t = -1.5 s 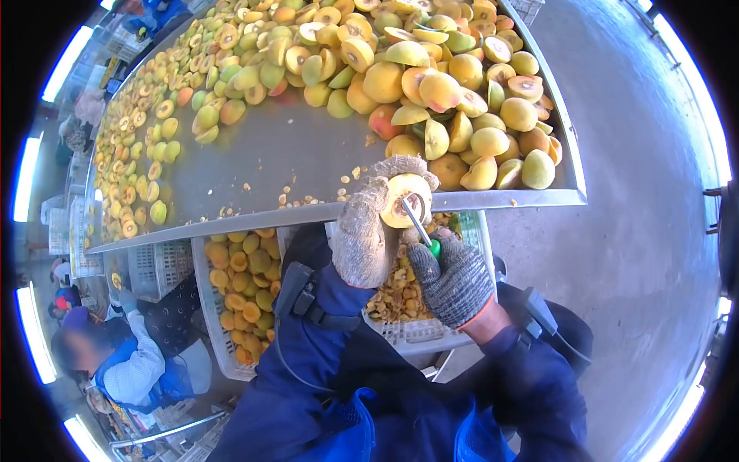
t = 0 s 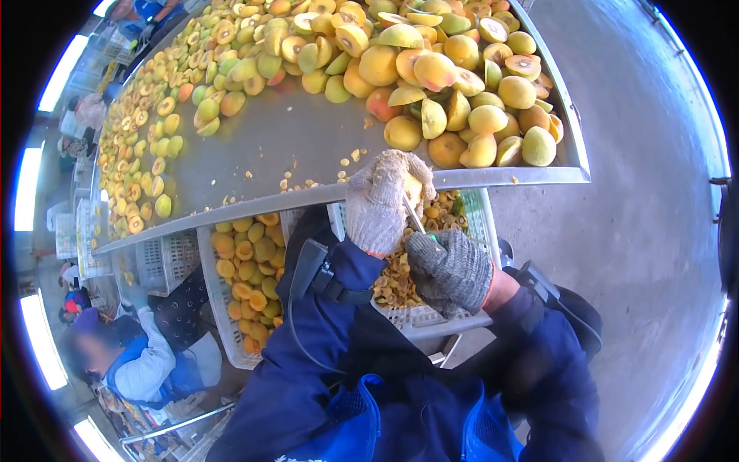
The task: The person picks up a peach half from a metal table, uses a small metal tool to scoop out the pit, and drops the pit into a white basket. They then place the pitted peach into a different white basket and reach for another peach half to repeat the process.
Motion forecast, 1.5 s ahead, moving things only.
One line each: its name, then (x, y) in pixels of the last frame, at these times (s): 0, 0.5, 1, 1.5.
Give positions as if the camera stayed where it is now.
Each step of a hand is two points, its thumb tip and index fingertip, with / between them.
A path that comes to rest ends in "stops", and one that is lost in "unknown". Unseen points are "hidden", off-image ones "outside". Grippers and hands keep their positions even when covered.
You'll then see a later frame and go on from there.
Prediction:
yellow peach half: (410, 188) (413, 192) (412, 200) (382, 194)
green-handled metal pitting tool: (420, 226) (423, 231) (419, 228) (437, 271)
peach pit: hidden hidden (404, 203) (421, 257)
left hand: (398, 155)/(422, 179) (410, 194)/(401, 182) (404, 162)/(429, 178) (350, 167)/(402, 170)
right hand: (414, 280)/(402, 257) (410, 249)/(413, 279) (422, 251)/(428, 283) (431, 299)/(438, 289)

